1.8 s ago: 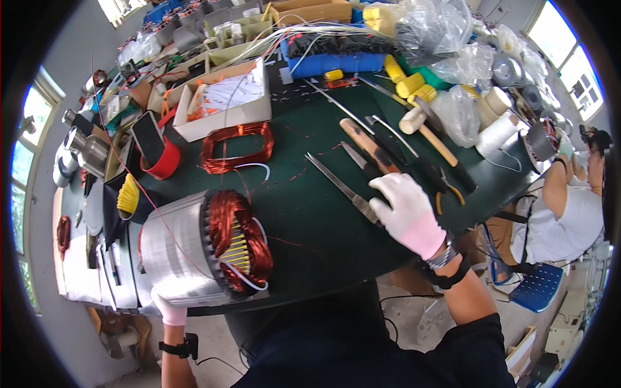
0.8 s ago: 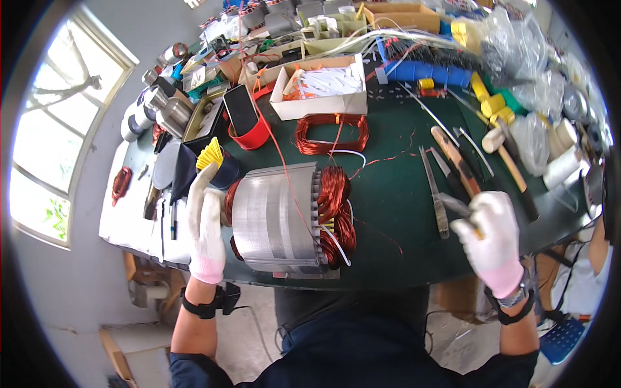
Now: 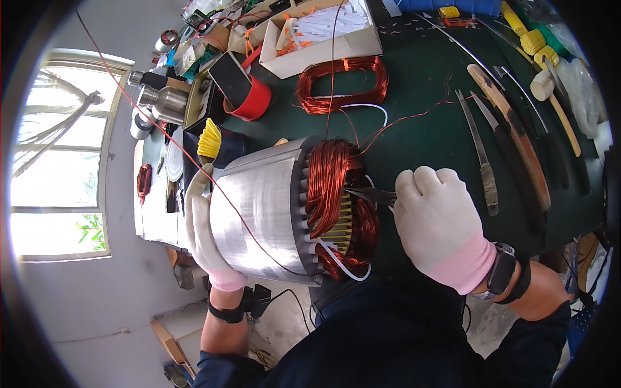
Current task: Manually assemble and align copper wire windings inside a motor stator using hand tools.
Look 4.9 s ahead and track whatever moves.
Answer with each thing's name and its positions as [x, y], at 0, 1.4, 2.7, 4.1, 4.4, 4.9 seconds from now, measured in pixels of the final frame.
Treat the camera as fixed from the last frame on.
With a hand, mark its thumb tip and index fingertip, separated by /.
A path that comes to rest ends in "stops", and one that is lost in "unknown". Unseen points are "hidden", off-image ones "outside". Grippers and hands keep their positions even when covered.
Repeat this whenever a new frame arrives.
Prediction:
steel motor stator with copper windings: [286, 210] [286, 210] [297, 192] [289, 212] stops
yellow-handled needle-nose pliers: [383, 198] [382, 196] [460, 178] stops
long metal pressing tool with black handle: [539, 118] [539, 118] [539, 118] [409, 202] [395, 213] [366, 208]
left hand: [200, 201]/[209, 169] [200, 200]/[220, 174] [241, 192]/[257, 178] [187, 181]/[192, 150] [186, 176]/[192, 146] [189, 172]/[200, 147]
right hand: [400, 211]/[409, 205] [403, 206]/[404, 202] [549, 150]/[551, 127] [446, 218]/[415, 205] [422, 227]/[410, 189] [388, 214]/[403, 209]

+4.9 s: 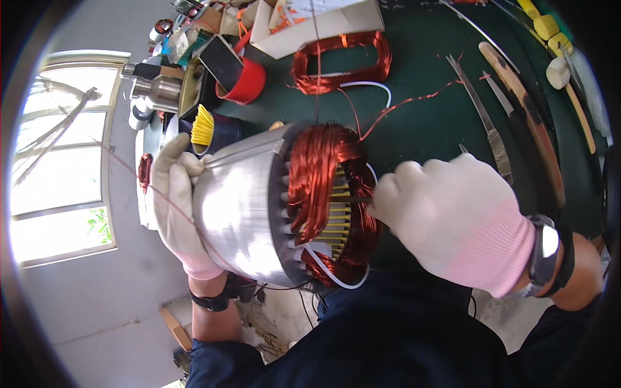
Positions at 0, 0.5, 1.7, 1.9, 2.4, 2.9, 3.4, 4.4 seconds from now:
steel motor stator with copper windings: [278, 206] [276, 211] [279, 209] [280, 208] [278, 212] [287, 204] [294, 198] [292, 203]
long metal pressing tool with black handle: [367, 201] [403, 203] [451, 211] [446, 209] [417, 200] [477, 180] [473, 140] [451, 209]
left hand: [173, 167]/[185, 138] [180, 169]/[191, 139] [183, 165]/[193, 138] [182, 166]/[193, 138] [185, 168]/[194, 139] [247, 224]/[255, 187] [293, 250]/[285, 193] [205, 133]/[206, 137]
right hand: [393, 207]/[409, 203] [418, 211]/[445, 206] [481, 217]/[501, 215] [473, 218]/[494, 217] [445, 204]/[466, 205] [477, 184]/[485, 178] [536, 186]/[539, 180] [494, 221]/[491, 190]

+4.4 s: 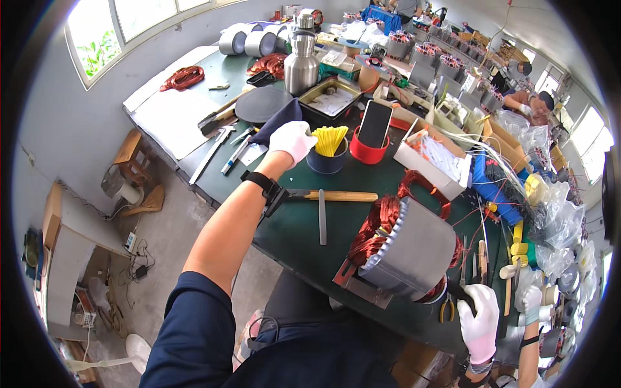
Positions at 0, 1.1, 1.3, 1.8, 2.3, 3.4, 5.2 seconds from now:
long metal pressing tool with black handle: [456, 290] [463, 290] [463, 290] [465, 295] [422, 258] [474, 300] [525, 208]
flat grey metal strip: [322, 217] [322, 217] [322, 217] [322, 217] [322, 217] [322, 217] [367, 230]
thin yellow slot wedge: hidden hidden hidden [315, 242] [338, 220] [378, 233] [378, 231]
left hand: [315, 138]/[306, 138] [333, 122]/[327, 119] [330, 120]/[326, 116] [321, 210]/[325, 191] [318, 230]/[321, 224] [362, 228]/[355, 227] [341, 228]/[343, 219]
right hand: [462, 306]/[469, 291] [461, 295]/[462, 285] [460, 295]/[462, 286] [460, 293]/[461, 284] [458, 299]/[461, 286] [460, 297]/[464, 294] [511, 223]/[500, 209]

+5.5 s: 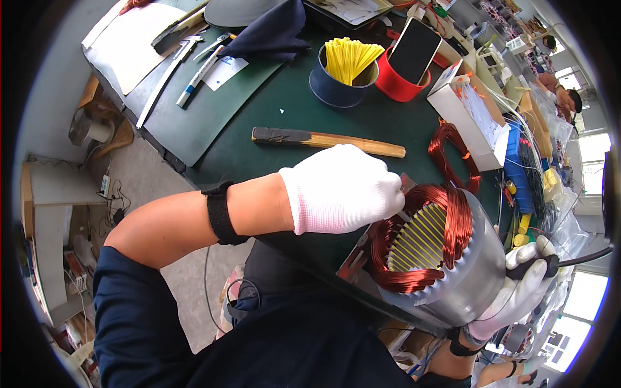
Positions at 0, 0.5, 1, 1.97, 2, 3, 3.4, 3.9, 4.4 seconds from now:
steel motor stator with copper windings: [439, 254] [446, 267] [446, 277] [414, 244] [411, 243] [420, 249] [415, 246] stops
long metal pressing tool with black handle: [572, 261] [470, 310] [519, 282] hidden hidden [457, 242] [464, 247] [481, 251] [495, 231]
flat grey metal strip: [401, 214] [324, 171] stops
left hand: [373, 208]/[375, 199] [376, 291]/[396, 257] [443, 233]/[424, 236] [419, 203]/[424, 187] [417, 201]/[422, 186] [427, 203]/[422, 191] [428, 203]/[418, 197] [422, 203]/[417, 192] [413, 205]/[419, 192]
right hand: [545, 262]/[540, 236] [457, 301]/[452, 291] [493, 292]/[477, 296] [476, 313]/[475, 306] [475, 320]/[474, 313] [480, 271]/[480, 262] [484, 286]/[485, 277] [470, 297]/[472, 287] [466, 304]/[469, 293]

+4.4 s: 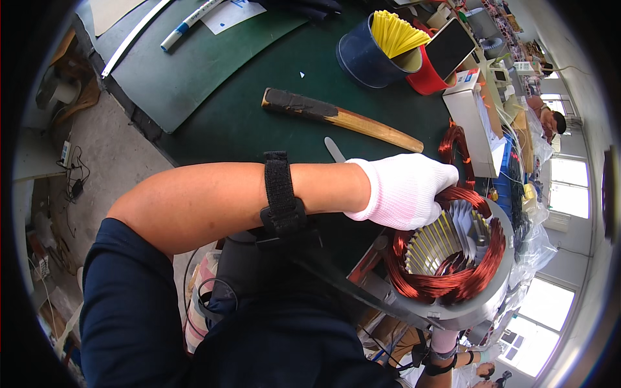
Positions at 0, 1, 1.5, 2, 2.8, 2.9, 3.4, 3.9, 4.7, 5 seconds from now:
long metal pressing tool with black handle: [478, 233] [475, 238] [454, 212] [453, 219] [450, 233] [450, 233] [454, 237] hidden hidden hidden
left hand: [433, 208]/[437, 193] [434, 209]/[428, 194] [437, 206]/[425, 193] [426, 214]/[407, 202] [427, 208]/[422, 197] [426, 210]/[422, 198] [428, 213]/[422, 196] [427, 212]/[422, 198] [424, 214]/[417, 199] [418, 210]/[409, 196]

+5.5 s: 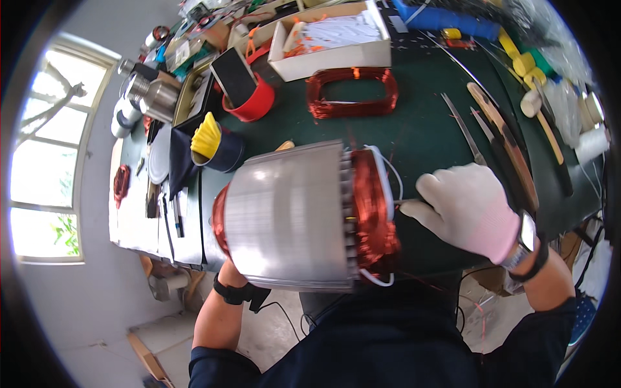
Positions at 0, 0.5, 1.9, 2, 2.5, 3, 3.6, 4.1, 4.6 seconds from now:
steel motor stator with copper windings: [303, 217] [288, 224] [278, 225] [278, 224] [283, 214] [281, 208] [300, 210] [348, 205] [348, 201]
long metal pressing tool with black handle: [403, 202] [413, 208] [438, 231] [437, 230] [436, 220] [407, 206] [424, 199] hidden hidden
left hand: [275, 222]/[267, 176] [251, 233]/[256, 193] [241, 214]/[268, 198] [244, 213]/[272, 196] [253, 197]/[275, 175] [266, 202]/[283, 171] [282, 196]/[289, 159] [302, 189]/[313, 174] [301, 187]/[313, 176]
right hand: [407, 213]/[440, 203] [428, 214]/[456, 207] [455, 238]/[485, 235] [452, 239]/[482, 235] [453, 234]/[483, 233] [425, 212]/[453, 210] [435, 204]/[464, 197] [514, 203]/[516, 161] [516, 200]/[518, 158]

